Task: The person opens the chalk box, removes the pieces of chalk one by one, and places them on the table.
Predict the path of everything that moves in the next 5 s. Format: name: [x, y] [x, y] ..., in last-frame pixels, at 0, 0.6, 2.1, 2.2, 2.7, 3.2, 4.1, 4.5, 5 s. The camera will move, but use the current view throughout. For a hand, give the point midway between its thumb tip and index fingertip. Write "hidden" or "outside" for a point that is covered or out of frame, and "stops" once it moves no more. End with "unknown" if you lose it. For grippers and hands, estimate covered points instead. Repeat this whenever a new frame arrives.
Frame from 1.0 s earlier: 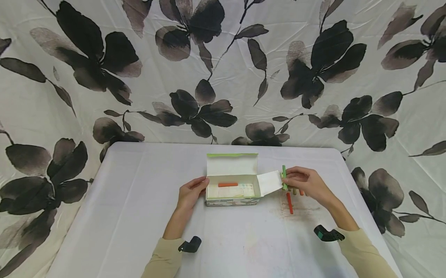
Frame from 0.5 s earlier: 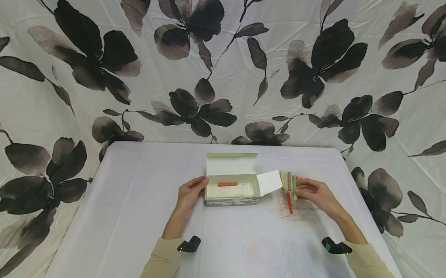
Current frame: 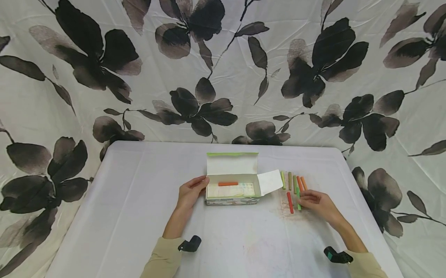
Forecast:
right hand: [291, 196] [290, 202] [286, 174] [284, 172] [265, 169] [244, 172] [222, 186] stops

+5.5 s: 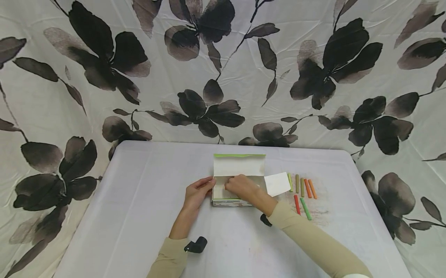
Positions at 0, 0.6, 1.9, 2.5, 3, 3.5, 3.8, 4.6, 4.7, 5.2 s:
orange chalk stick: [237, 187] [241, 187] [273, 180] [295, 181] [309, 186] [314, 198] [315, 206] stops
right hand: [226, 188] [232, 188] [264, 175] [286, 176] [299, 183] [305, 192] [306, 200] [305, 205] [305, 204] [306, 192]

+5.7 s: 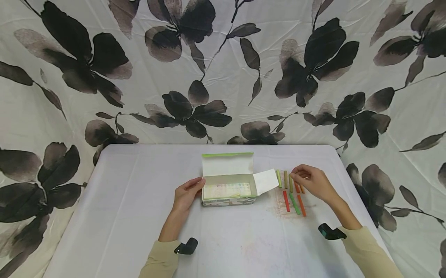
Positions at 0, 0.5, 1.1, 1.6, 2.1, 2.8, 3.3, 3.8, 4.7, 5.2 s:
pale yellow chalk stick: [235, 195] [235, 195] [235, 195] hidden hidden [229, 194] [234, 185] [251, 181] [283, 183] [298, 192]
right hand: [284, 175] [264, 168] [238, 175] [222, 188] [218, 196] [219, 194] [224, 185] [241, 177] [274, 176] [291, 184]

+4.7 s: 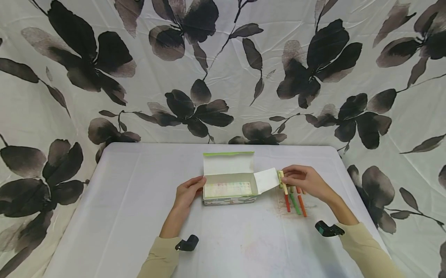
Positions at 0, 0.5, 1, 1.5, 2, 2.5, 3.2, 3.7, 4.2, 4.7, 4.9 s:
pale yellow chalk stick: [284, 182] [299, 191] [307, 203] stops
right hand: [275, 176] [292, 184] [299, 195] [298, 200] [297, 189] [290, 177] [265, 168] [246, 173] [229, 182] [220, 192] [219, 194]

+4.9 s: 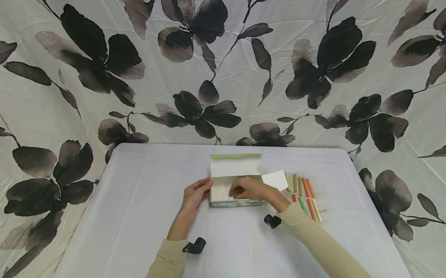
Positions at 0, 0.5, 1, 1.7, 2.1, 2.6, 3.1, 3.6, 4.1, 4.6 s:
green chalk stick: hidden hidden [236, 192] [255, 181] [269, 178] [285, 178] [300, 184] [314, 194] [321, 205] [323, 208]
right hand: [226, 196] [226, 198] [228, 190] [244, 178] [259, 173] [277, 173] [294, 179] [306, 188] [313, 199] [312, 203]

